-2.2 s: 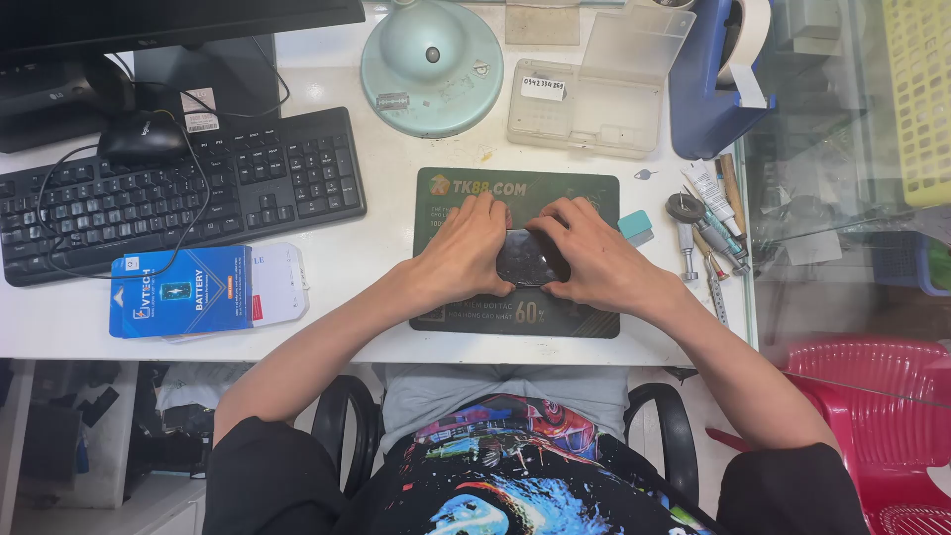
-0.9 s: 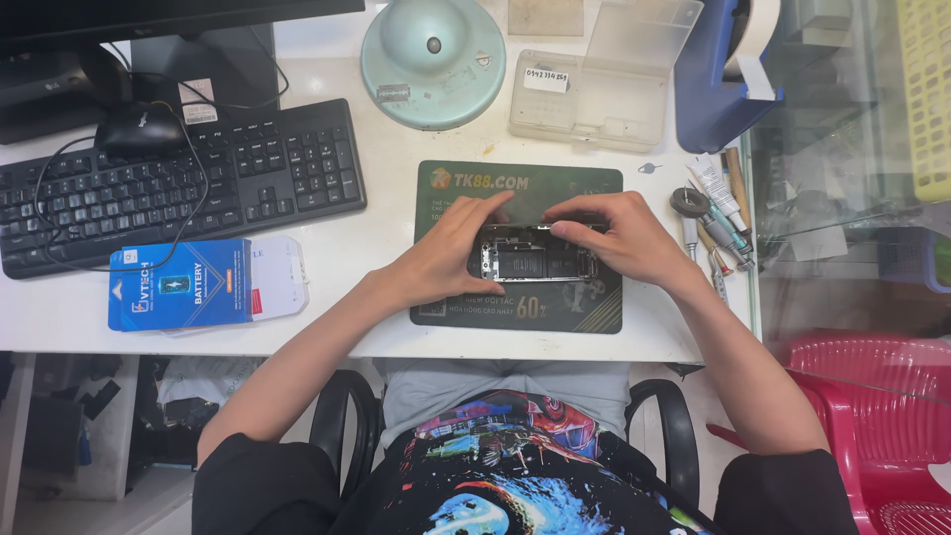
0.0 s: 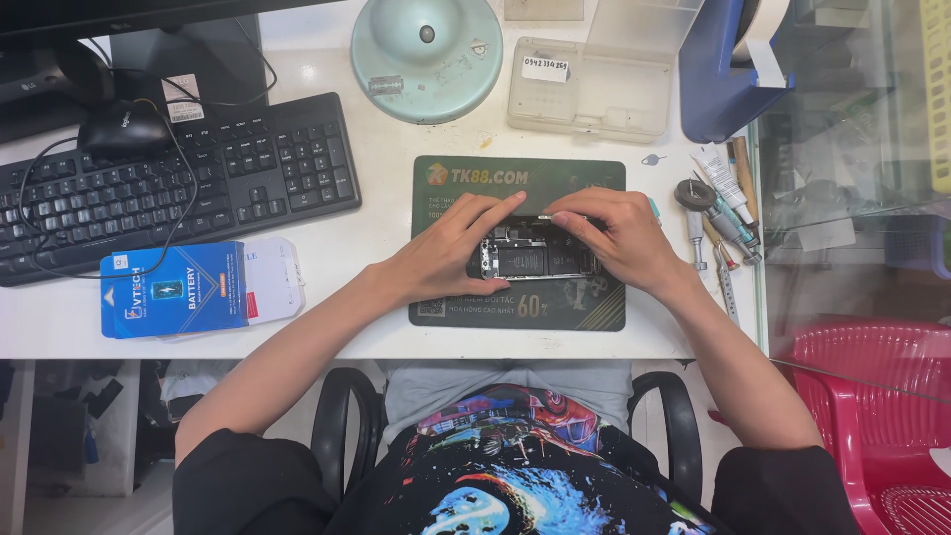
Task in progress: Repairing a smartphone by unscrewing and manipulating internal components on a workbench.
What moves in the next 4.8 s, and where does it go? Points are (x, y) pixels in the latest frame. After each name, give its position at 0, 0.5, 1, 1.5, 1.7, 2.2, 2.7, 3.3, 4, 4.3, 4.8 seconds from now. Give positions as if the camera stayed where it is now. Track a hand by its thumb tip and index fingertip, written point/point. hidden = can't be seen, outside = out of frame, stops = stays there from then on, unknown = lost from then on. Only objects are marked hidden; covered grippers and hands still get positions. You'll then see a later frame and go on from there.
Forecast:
gray metal precision screwdriver: (728, 230) (728, 230) (728, 230) (728, 230) (728, 230) (719, 227) (725, 228) (756, 211) (746, 239) (667, 237) (587, 233)
right hand: (558, 210)/(545, 215) (556, 202)/(546, 202) (724, 192)/(717, 188) (687, 244)/(704, 220) (705, 258)/(710, 213) (724, 240)/(730, 225) (720, 237)/(740, 231) (741, 201)/(758, 198) (737, 230)/(757, 224) (642, 241)/(692, 203) (587, 240)/(608, 199)

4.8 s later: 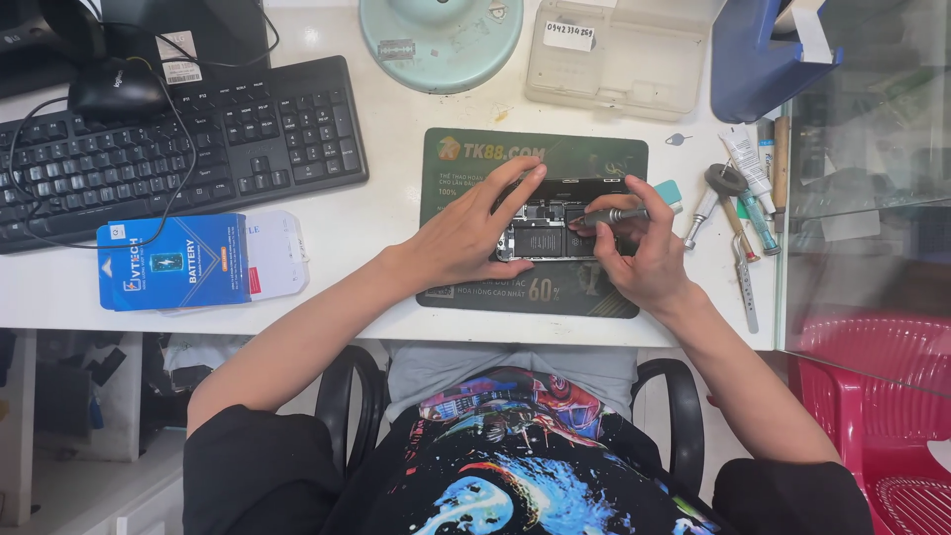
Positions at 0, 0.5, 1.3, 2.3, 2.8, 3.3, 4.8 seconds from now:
gray metal precision screwdriver: (609, 215) (602, 217) (574, 216) (611, 210) (599, 219) (570, 211) (572, 213)
right hand: (606, 223)/(632, 180) (600, 223)/(619, 177) (583, 224)/(587, 225) (610, 217)/(641, 172) (593, 224)/(612, 184) (577, 218)/(580, 218) (573, 225)/(569, 193)

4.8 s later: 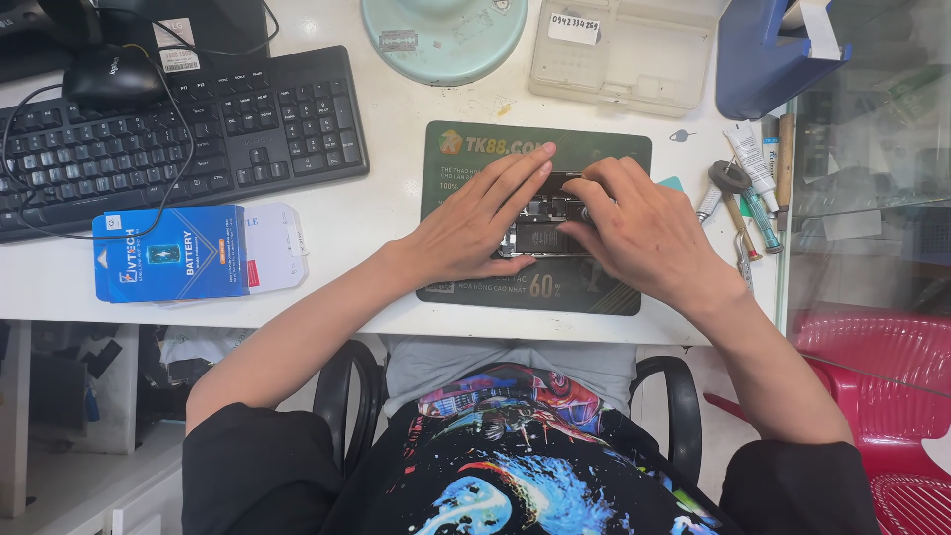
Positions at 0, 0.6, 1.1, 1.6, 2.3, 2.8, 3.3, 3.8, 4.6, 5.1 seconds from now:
gray metal precision screwdriver: (576, 208) (620, 206) (606, 190) (610, 198) (594, 204) (540, 204) (542, 203) (544, 201) (559, 210) (595, 203)
left hand: (535, 255)/(556, 167) (543, 252)/(556, 174) (542, 224)/(534, 206) (534, 210)/(527, 206) stops
right hand: (578, 219)/(574, 187) (604, 217)/(637, 148) (588, 202)/(613, 140) (594, 207)/(616, 153) (586, 210)/(593, 165) (563, 208)/(564, 212) (561, 210)/(562, 208) (569, 228)/(546, 187) (559, 222)/(559, 165) (585, 215)/(591, 153)

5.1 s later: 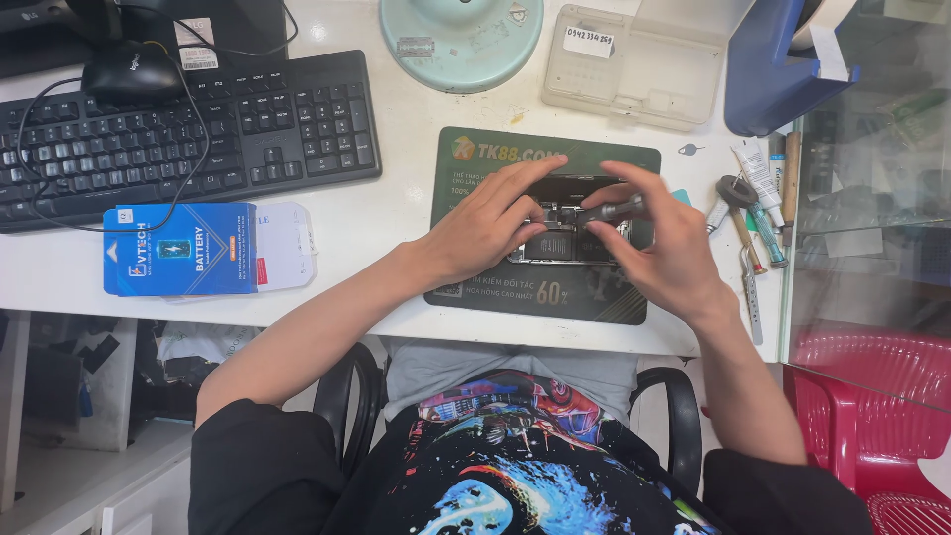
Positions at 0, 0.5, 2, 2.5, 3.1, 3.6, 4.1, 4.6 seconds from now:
black smartphone: (563, 230) (563, 230) (555, 232) (546, 238) (546, 237) stops
gray metal precision screwdriver: (606, 213) (613, 203) (555, 217) (541, 211) (546, 215) (551, 215) (556, 217) (563, 220)
right hand: (596, 224)/(604, 163) (595, 217)/(619, 160) (563, 232)/(558, 216) (559, 217)/(562, 223) (563, 238)/(550, 211) (557, 226)/(550, 200) (553, 242)/(547, 203) (563, 228)/(552, 195)

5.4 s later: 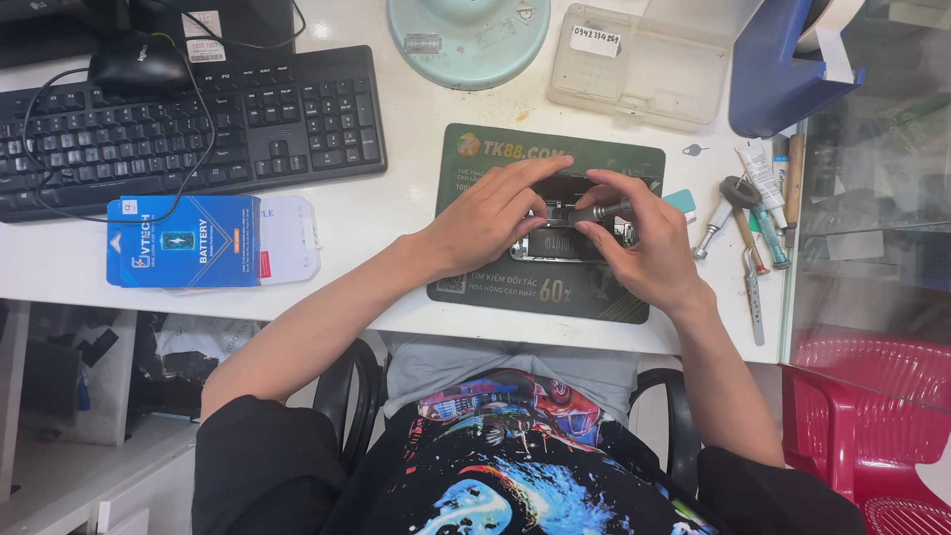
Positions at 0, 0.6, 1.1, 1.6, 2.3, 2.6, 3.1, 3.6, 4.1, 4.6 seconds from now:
gray metal precision screwdriver: (599, 213) (598, 211) (568, 212) (573, 215) (621, 198) (613, 198) (591, 207) (590, 207) (589, 207) (578, 211)
right hand: (585, 223)/(591, 172) (585, 224)/(590, 170) (569, 224)/(555, 182) (575, 230)/(558, 161) (599, 213)/(641, 134) (593, 212)/(630, 135) (575, 217)/(592, 155) (575, 217)/(592, 154) (575, 217)/(591, 153) (568, 222)/(571, 167)

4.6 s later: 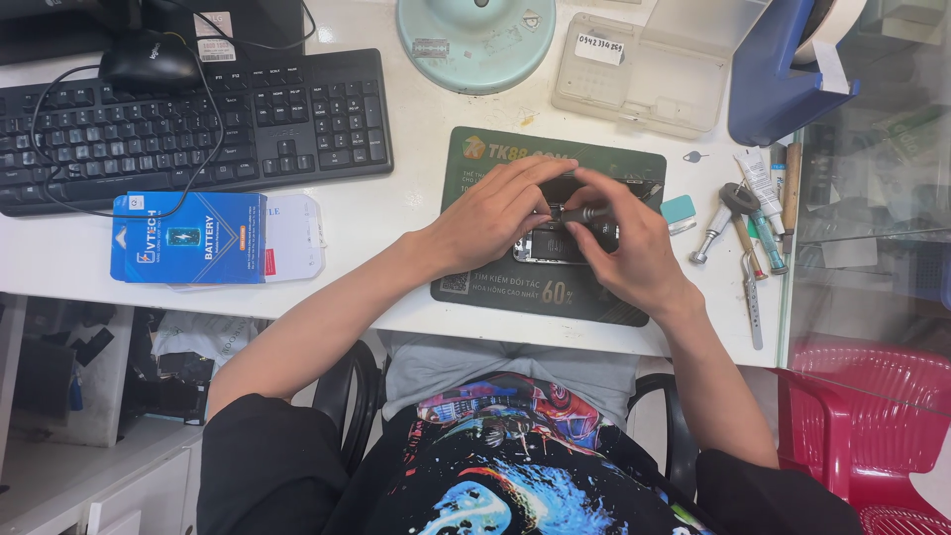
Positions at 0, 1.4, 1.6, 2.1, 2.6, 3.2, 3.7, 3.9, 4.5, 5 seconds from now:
gray metal precision screwdriver: (582, 214) hidden hidden hidden (557, 211) (574, 219) (640, 202) (608, 214) (597, 217) (572, 221)
right hand: (572, 225)/(577, 170) (563, 226)/(567, 226) (549, 216)/(563, 214) (543, 230)/(561, 213) (573, 237)/(552, 204) (568, 230)/(568, 167) (618, 215)/(662, 143) (587, 224)/(616, 160) (583, 223)/(601, 164) (571, 234)/(564, 178)

